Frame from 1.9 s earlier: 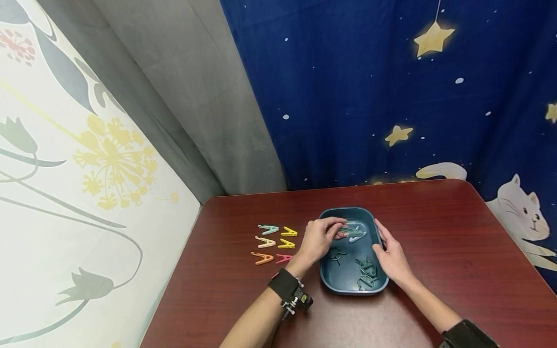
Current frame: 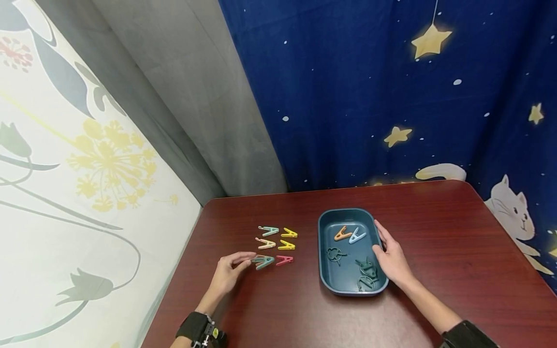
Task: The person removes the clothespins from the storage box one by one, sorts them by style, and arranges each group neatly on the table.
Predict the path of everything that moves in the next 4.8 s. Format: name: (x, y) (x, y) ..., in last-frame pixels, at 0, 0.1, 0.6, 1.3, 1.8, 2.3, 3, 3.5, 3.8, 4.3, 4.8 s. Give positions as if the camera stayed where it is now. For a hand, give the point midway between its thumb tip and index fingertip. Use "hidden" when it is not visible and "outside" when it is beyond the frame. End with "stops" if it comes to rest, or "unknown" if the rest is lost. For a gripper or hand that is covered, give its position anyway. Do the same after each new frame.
teal clothespin: (264, 262) (264, 264) (262, 277) stops
left hand: (248, 259) (248, 262) (246, 271) (244, 271) (239, 232) (284, 196) (342, 206) (354, 220) (355, 225) (359, 230) (362, 233)

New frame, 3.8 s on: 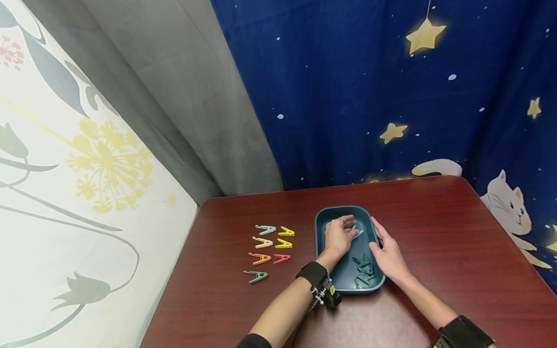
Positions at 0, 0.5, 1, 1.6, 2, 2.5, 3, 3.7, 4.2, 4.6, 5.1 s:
light blue clothespin: (358, 232) (357, 232) (359, 234) (361, 231) (362, 234) (361, 234) (355, 232) (325, 233) (298, 251) (287, 269) (283, 275)
left hand: (352, 223) (356, 228) (359, 231) (360, 229) (360, 237) (360, 235) (353, 233) (320, 234) (292, 252) (283, 271) (278, 278)

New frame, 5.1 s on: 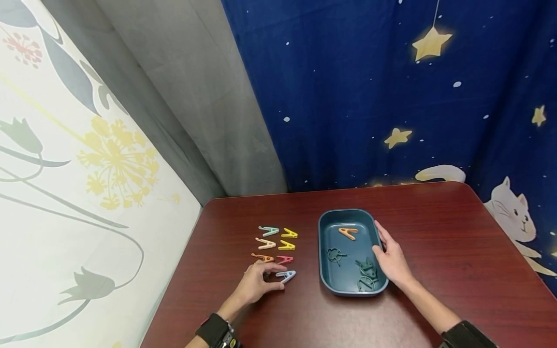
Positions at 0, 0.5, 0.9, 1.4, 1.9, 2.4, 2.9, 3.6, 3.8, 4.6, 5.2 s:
left hand: (281, 279) (277, 279) (275, 275) (297, 231) (329, 211) (344, 223) (345, 229) (346, 228) (346, 229) (351, 233) (356, 237)

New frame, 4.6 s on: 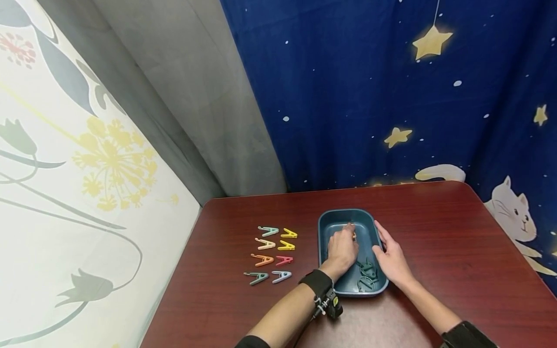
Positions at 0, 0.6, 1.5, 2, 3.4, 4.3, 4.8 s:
orange clothespin: (352, 233) (357, 237) (356, 248) (335, 246) (283, 288) (279, 294) (279, 294)
left hand: (351, 233) (356, 237) (356, 243) (330, 242) (271, 286) (271, 264) (328, 224)

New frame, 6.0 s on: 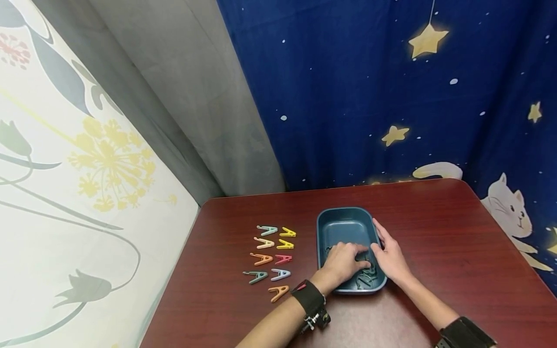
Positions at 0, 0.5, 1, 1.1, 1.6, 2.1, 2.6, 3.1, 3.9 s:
dark green round clip: (366, 261) (365, 258) (365, 256) (365, 256) (364, 256) (366, 260) (344, 237) (306, 220) (255, 221)
left hand: (366, 257) (366, 257) (365, 254) (364, 254) (364, 254) (366, 251) (342, 228) (302, 211) (248, 217)

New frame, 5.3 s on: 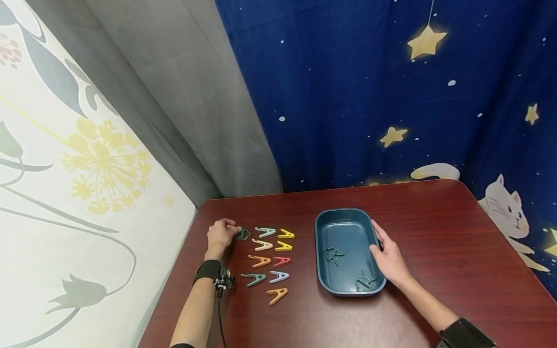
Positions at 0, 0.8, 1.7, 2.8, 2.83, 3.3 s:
left hand: (231, 226) (274, 193) (360, 254) (364, 277) stops

